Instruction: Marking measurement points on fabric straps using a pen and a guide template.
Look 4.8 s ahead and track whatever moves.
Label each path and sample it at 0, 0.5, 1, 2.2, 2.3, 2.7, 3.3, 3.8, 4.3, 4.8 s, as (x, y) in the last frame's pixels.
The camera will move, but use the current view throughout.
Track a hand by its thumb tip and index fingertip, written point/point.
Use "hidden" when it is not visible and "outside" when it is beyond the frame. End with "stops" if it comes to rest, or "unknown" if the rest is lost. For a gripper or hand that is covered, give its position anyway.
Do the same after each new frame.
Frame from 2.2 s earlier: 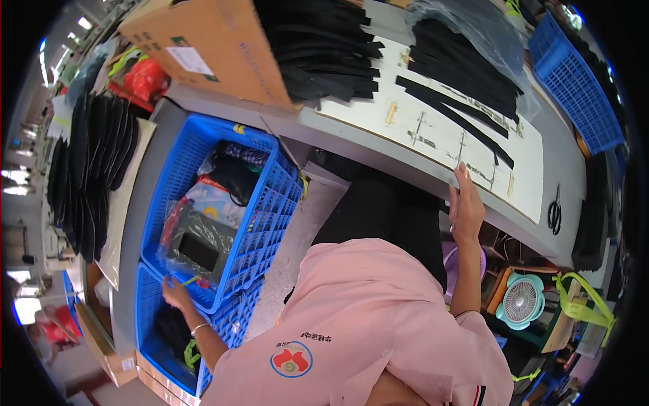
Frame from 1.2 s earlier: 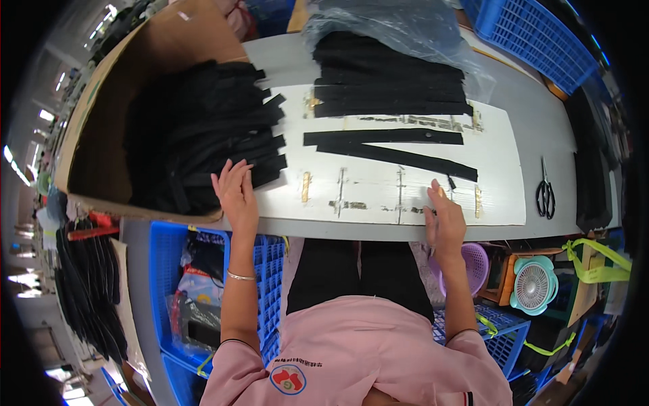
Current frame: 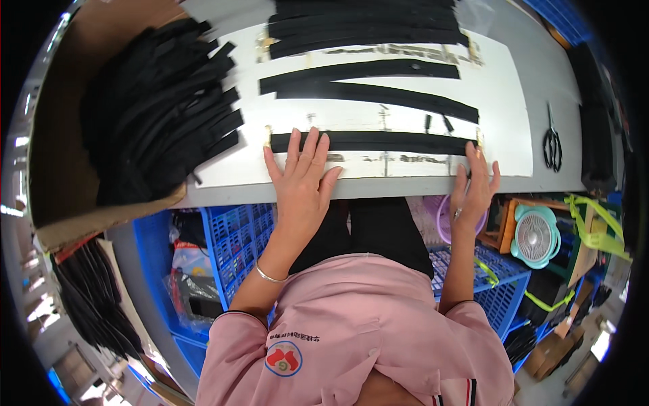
clear marking pen: (463, 199) (475, 189) (354, 124) (406, 136) (428, 131) (418, 127) (411, 131) (484, 132) (471, 132) (471, 137)
left hand: (333, 169)/(326, 138) (320, 173)/(303, 142) (324, 172)/(305, 143) (316, 174)/(301, 145) (313, 174)/(300, 144) (338, 173)/(324, 141) (368, 149)/(367, 143) (363, 150)/(364, 144) (433, 149)/(434, 140) (433, 148)/(432, 141)
right hand: (459, 166)/(466, 148) (467, 157)/(468, 139) (319, 129)/(321, 126) (367, 131)/(362, 135) (389, 124)/(386, 127) (388, 125)/(388, 128) (383, 135)/(385, 139) (459, 124)/(450, 127) (450, 125)/(446, 128) (450, 132)/(446, 136)

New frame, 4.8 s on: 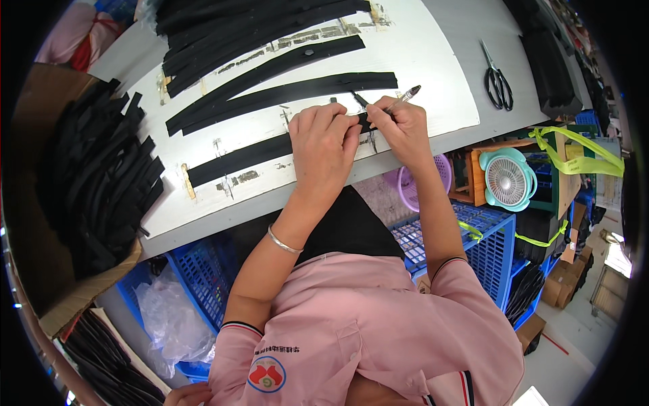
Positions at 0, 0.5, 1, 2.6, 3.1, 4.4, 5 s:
clear marking pen: (396, 105) (423, 103) (425, 97) (406, 157) (409, 159) (396, 103) (414, 95)
black zipper strap: (286, 146) (284, 141) (250, 55) (250, 55) (250, 55) hidden hidden
left hand: (356, 130)/(352, 123) (343, 140)/(351, 114) (267, 102)/(272, 67) (279, 179)/(270, 150) (328, 173)/(323, 139) unknown
right hand: (370, 107)/(369, 112) (391, 104)/(385, 114) (395, 92)/(388, 99) (394, 131)/(400, 113) (402, 130)/(404, 114) (365, 108)/(367, 112) (384, 94)/(374, 99)

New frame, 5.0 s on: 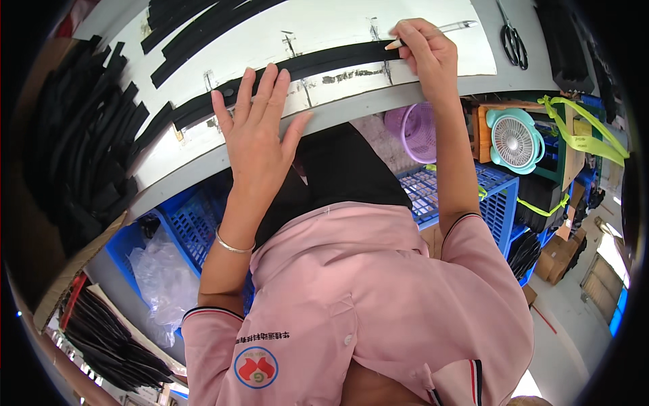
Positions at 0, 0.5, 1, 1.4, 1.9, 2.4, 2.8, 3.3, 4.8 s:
clear marking pen: (434, 32) (343, 31) (340, 37) (351, 31) (352, 29) (359, 29) (359, 26) (248, 50) (330, 117)
black zipper strap: (294, 68) (296, 71) (293, 70) (291, 70) (290, 71) (290, 72) (290, 71) hidden (283, 76)
left hand: (304, 116)/(285, 76) (309, 114)/(289, 77) (308, 112)/(287, 76) (278, 111)/(244, 73) (243, 113)/(225, 76) (253, 137)/(217, 107) (252, 136)/(218, 106) unknown
right hand: (401, 27)/(389, 32) (297, 48)/(302, 45) (304, 56)/(305, 58) (313, 53)/(311, 57) (312, 48)/(312, 53) (320, 45)/(318, 49) (321, 40)/(318, 43) (220, 81)/(226, 75) (303, 93)/(283, 73)

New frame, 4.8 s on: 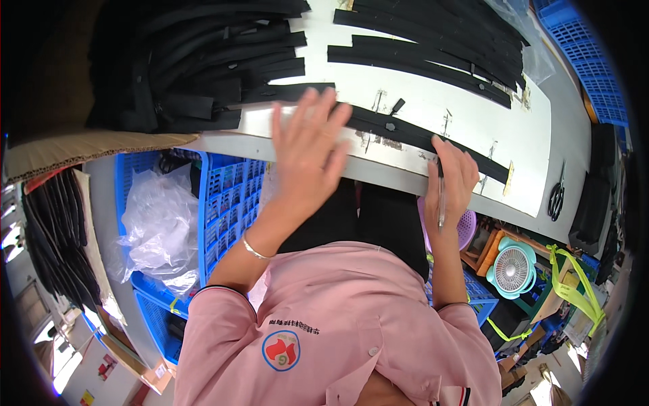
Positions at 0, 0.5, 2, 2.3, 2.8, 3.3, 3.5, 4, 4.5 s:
clear marking pen: (441, 193) (466, 133) (458, 148) (425, 117) (424, 118) (428, 126) (488, 148) (474, 140) (468, 147)
black zipper strap: (426, 139) (436, 80) (437, 69) stops
black zipper strap: (253, 94) (297, 111) (427, 134) (432, 135) stops
left hand: (336, 143)/(344, 105) (368, 119)/(378, 106) (370, 155)/(363, 115) (376, 157)/(364, 115) (375, 156)/(365, 115) (371, 156)/(362, 117) (370, 157)/(362, 117) (427, 174)/(434, 136) (426, 172)/(429, 140)
right hand: (429, 161)/(435, 140) (463, 115)/(470, 99) (421, 122)/(416, 111) (387, 104)/(385, 108) (382, 107)/(382, 109) (393, 119)/(387, 121) (453, 124)/(445, 127) (449, 124)/(445, 128) (443, 137)/(440, 139)

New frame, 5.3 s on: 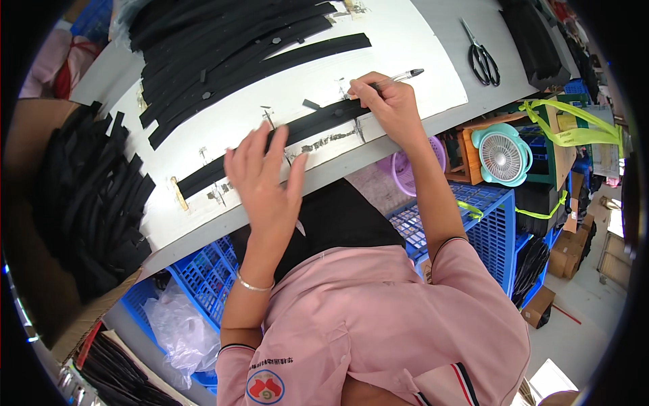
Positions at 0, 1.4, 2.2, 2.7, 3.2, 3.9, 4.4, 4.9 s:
clear marking pen: (387, 81) (400, 86) (412, 77) (414, 80) (401, 82) (406, 81) (398, 83) (392, 113)
black zipper strap: (284, 135) (275, 141) (253, 66) stops
black zipper strap: hidden hidden hidden hidden hidden (109, 240) (108, 257) (200, 179)
left hand: (303, 156)/(287, 132) (347, 130)/(336, 107) (194, 159)/(177, 140) (160, 197)/(153, 189) (158, 175)/(157, 171) (144, 194)/(134, 189) (120, 214)/(118, 214) (267, 149)/(261, 135)
right hand: (354, 86)/(350, 92) (364, 94)/(364, 101) (383, 76)/(380, 84) (379, 79)/(377, 86) (361, 81)/(361, 84) (369, 77)/(363, 73) (367, 77)/(361, 75) (358, 94)/(353, 80)

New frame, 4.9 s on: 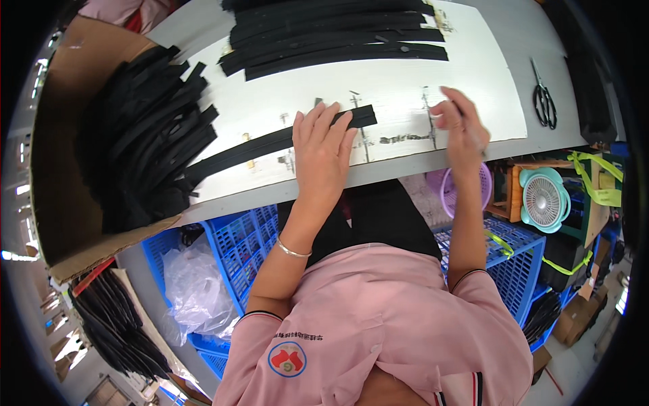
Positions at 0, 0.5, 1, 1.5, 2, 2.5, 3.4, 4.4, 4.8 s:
clear marking pen: (467, 130) (442, 163) (467, 165) (399, 124) (330, 112) (328, 120) (406, 102) (445, 110) (466, 103)
black zipper strap: (276, 141) (342, 131) (364, 128) (355, 126) (353, 128) (355, 126) (351, 128) (360, 127) (364, 128)
left hand: (349, 131)/(346, 117) (332, 161)/(317, 126) (311, 175)/(280, 142) (315, 171)/(281, 139) (319, 171)/(284, 138) (320, 171)/(286, 140) (349, 170)/(325, 133) (357, 157)/(352, 130) (392, 143)/(388, 123)
right hand: (441, 105)/(438, 91) (425, 144)/(432, 123) (458, 139)/(464, 122) (358, 116)/(352, 107) (299, 124)/(305, 125) (299, 136)/(303, 134) (371, 104)/(371, 109) (405, 112)/(400, 121) (437, 98)/(432, 106)

